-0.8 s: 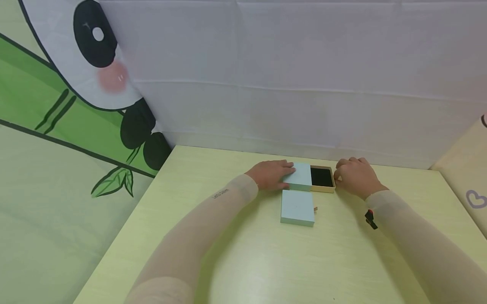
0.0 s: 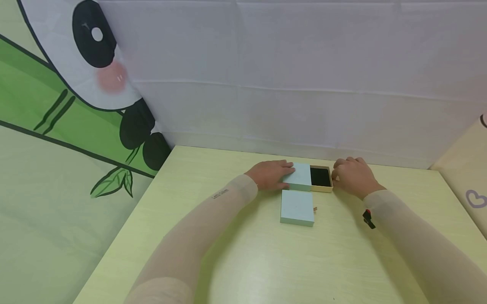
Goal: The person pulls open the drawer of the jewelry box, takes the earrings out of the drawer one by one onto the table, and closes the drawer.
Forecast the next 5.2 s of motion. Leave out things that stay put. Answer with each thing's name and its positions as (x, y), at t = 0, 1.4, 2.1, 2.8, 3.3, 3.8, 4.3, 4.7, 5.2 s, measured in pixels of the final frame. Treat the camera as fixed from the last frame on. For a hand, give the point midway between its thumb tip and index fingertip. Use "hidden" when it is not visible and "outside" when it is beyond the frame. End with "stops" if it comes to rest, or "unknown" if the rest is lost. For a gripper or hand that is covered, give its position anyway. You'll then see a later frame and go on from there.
tan jewelry box drawer with black lining: (320, 178) (316, 181) (315, 180) (314, 179) (311, 179) stops
right hand: (326, 183) (318, 185) (315, 184) (314, 183) (308, 183) (305, 180) (305, 180) (304, 179) (315, 190)

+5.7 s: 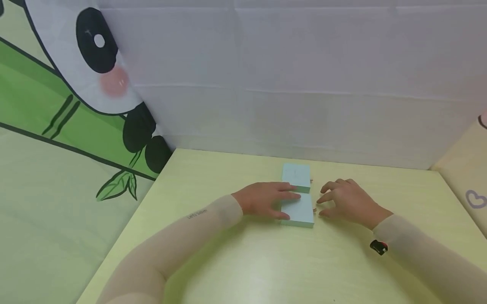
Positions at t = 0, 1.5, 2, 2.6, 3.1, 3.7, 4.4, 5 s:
tan jewelry box drawer with black lining: (313, 210) (313, 210) (313, 210) (313, 209) (315, 210) (319, 210) (325, 211) (324, 214)
right hand: (312, 210) (307, 210) (306, 212) (306, 212) (311, 212) (320, 213) (331, 214) (331, 218)

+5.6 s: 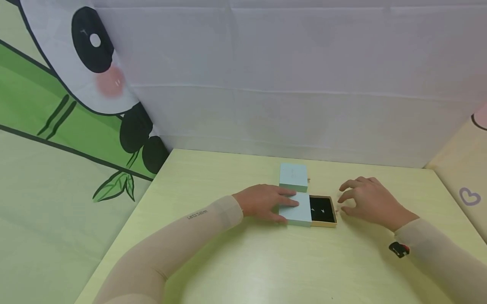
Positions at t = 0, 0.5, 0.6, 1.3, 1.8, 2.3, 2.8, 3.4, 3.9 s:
right hand: (333, 208) (319, 202) (315, 203) (307, 208) (306, 209) (304, 214) (304, 215) (306, 216) (311, 215)

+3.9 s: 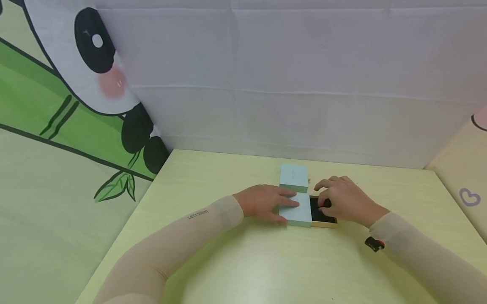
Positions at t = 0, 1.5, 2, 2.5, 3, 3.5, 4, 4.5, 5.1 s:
small silver earring: (320, 208) (355, 207) (362, 210) (363, 211) (362, 211) (363, 211) (363, 211) hidden hidden
right hand: (312, 210) (349, 209) (356, 212) (358, 213) (358, 213) (357, 212) (351, 204) (335, 204) (322, 211)

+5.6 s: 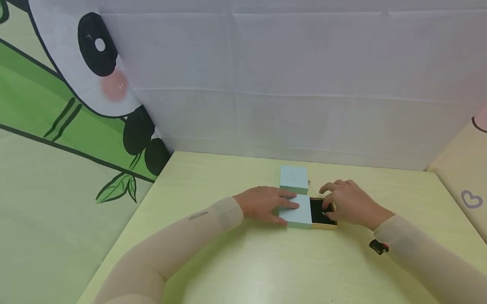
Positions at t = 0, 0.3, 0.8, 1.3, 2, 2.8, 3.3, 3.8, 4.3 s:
small silver earring: (323, 213) (323, 212) (323, 213) (323, 213) (323, 211) (328, 210) (336, 207) (344, 206) (353, 207)
right hand: (317, 215) (316, 215) (317, 216) (318, 216) (320, 213) (325, 211) (331, 210) (339, 208) (348, 209)

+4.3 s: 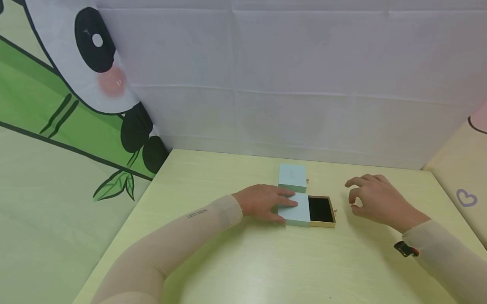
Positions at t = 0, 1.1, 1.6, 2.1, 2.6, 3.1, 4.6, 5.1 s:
small silver earring: (351, 205) (366, 217) (366, 221) (365, 221) (365, 221) hidden hidden hidden
right hand: (346, 207) (362, 219) (361, 223) (361, 223) (361, 222) (350, 213) (328, 215) (328, 215)

